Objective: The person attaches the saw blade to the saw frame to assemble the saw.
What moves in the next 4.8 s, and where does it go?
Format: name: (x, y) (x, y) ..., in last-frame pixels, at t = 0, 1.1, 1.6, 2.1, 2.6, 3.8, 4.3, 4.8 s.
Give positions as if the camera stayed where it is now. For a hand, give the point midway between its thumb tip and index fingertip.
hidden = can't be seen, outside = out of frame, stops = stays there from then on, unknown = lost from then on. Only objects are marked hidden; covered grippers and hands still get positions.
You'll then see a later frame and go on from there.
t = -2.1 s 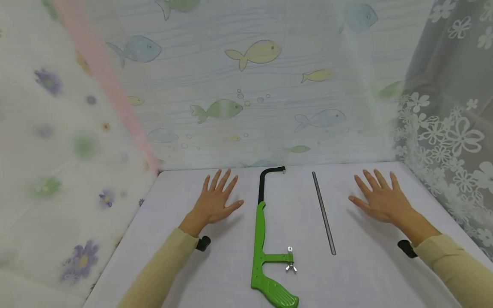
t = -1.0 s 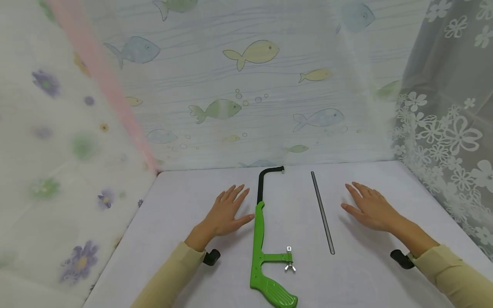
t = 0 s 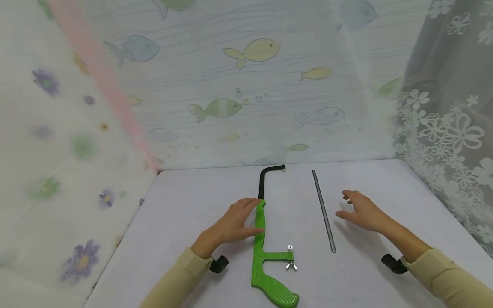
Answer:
left hand: (260, 215) (270, 234) (276, 244) (280, 253) (281, 257) stops
right hand: (336, 204) (328, 212) (325, 215) (326, 216) (326, 216) (326, 215) (325, 214) (328, 212)

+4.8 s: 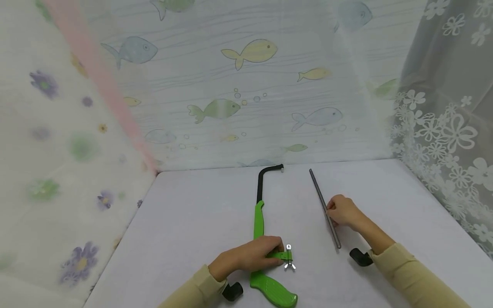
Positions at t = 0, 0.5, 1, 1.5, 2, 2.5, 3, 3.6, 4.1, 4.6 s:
thin metal saw blade: (325, 209) (322, 210) (312, 211) (304, 209) (298, 205) (296, 205) (294, 206) (293, 208) (289, 207) (284, 207)
right hand: (326, 212) (321, 213) (310, 214) (302, 212) (297, 208) (294, 208) (293, 211) (292, 214) (288, 213) (283, 215)

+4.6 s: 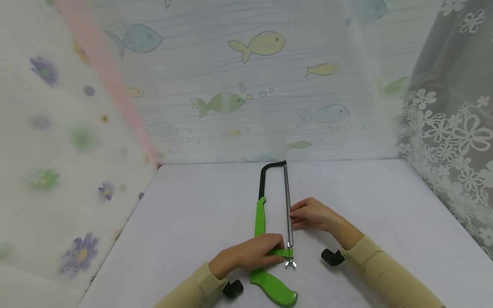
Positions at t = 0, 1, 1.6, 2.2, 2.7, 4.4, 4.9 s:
right hand: (287, 213) (290, 219) (294, 249) (296, 268) (289, 267) (296, 269) (294, 272)

